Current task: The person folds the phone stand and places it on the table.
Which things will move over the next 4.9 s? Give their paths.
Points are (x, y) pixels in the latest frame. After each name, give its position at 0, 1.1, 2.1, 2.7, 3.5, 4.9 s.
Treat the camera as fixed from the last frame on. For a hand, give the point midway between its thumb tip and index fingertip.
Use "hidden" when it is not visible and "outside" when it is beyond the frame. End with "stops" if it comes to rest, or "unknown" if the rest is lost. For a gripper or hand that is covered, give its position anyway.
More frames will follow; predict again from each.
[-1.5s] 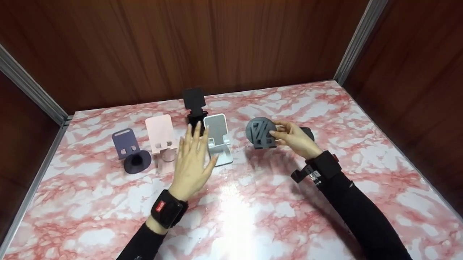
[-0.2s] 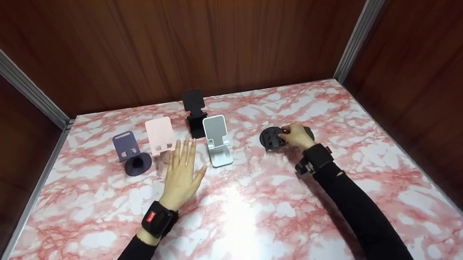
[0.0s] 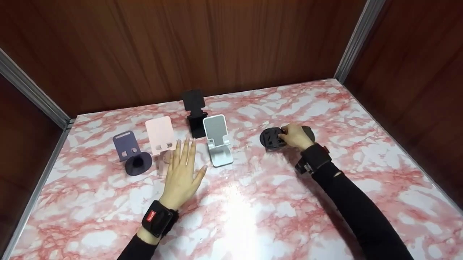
white folding phone stand: (218, 141) (218, 141) (218, 141) (218, 141) (218, 142) (237, 141)
left hand: (203, 151) (203, 155) (208, 130) (210, 127) (214, 132) (234, 129)
right hand: (283, 132) (279, 123) (260, 131) (255, 135) (251, 141) (248, 149)

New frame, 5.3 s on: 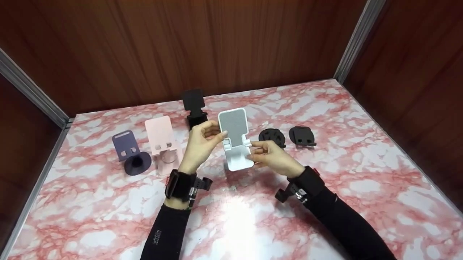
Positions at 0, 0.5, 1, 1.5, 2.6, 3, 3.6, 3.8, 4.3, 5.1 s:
left hand: (230, 129) (228, 132) (226, 130) (231, 136) (227, 134) (231, 142) (231, 144) (232, 146) (235, 150) (237, 145)
right hand: (249, 150) (248, 151) (246, 152) (252, 138) (252, 140) (251, 141) (253, 142) (253, 143) (253, 144) (261, 131)

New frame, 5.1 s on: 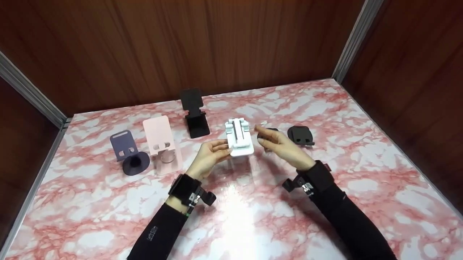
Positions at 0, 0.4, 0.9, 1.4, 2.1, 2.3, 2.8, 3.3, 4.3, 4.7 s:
left hand: (235, 144) (240, 141) (241, 143) (243, 141) (243, 142) (238, 137) (224, 125) (212, 118) (189, 101) (190, 102)
right hand: (260, 131) (275, 120) (274, 123) (274, 124) (274, 127) (272, 127) (268, 129) (267, 130) (267, 132) (265, 133)

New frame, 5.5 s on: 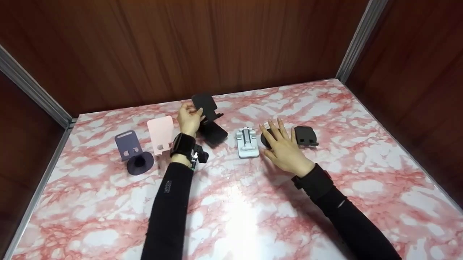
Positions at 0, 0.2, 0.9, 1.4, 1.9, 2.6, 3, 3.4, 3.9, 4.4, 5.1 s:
black rectangular folding phone stand: (209, 119) (211, 119) (229, 129) (238, 140) (231, 143) (228, 144) (231, 141) (232, 140) (233, 141) (233, 143) (235, 150)
left hand: (204, 106) (206, 105) (225, 112) (232, 125) (225, 129) (221, 130) (223, 128) (225, 124) (225, 122) (226, 124) (227, 138)
right hand: (265, 135) (263, 136) (253, 134) (251, 150) (249, 150) stops

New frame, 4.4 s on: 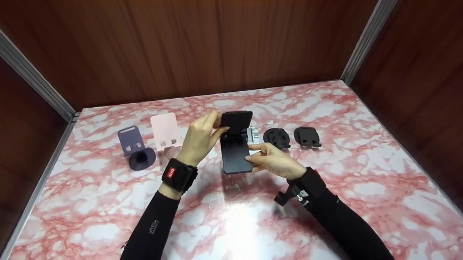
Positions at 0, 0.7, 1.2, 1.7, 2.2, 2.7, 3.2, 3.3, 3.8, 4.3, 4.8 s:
left hand: (229, 122) (230, 136) (232, 136) (232, 138) (224, 130) (230, 143) (229, 144) (229, 144) (229, 145) stops
right hand: (250, 150) (249, 150) (251, 139) (250, 143) (251, 142) (249, 144) (251, 142) (252, 142) (252, 143) stops

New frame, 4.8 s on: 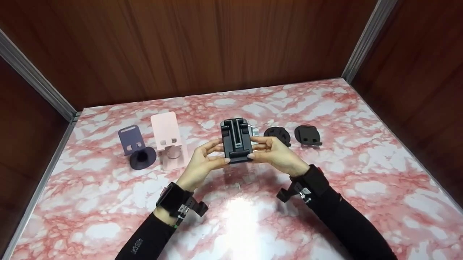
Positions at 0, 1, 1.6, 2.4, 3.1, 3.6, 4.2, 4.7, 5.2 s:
black rectangular folding phone stand: (237, 140) (224, 137) (225, 140) (224, 141) stops
left hand: (230, 147) (220, 140) (223, 141) (222, 142) (227, 138) (219, 138) (192, 131) (169, 122) (160, 120)

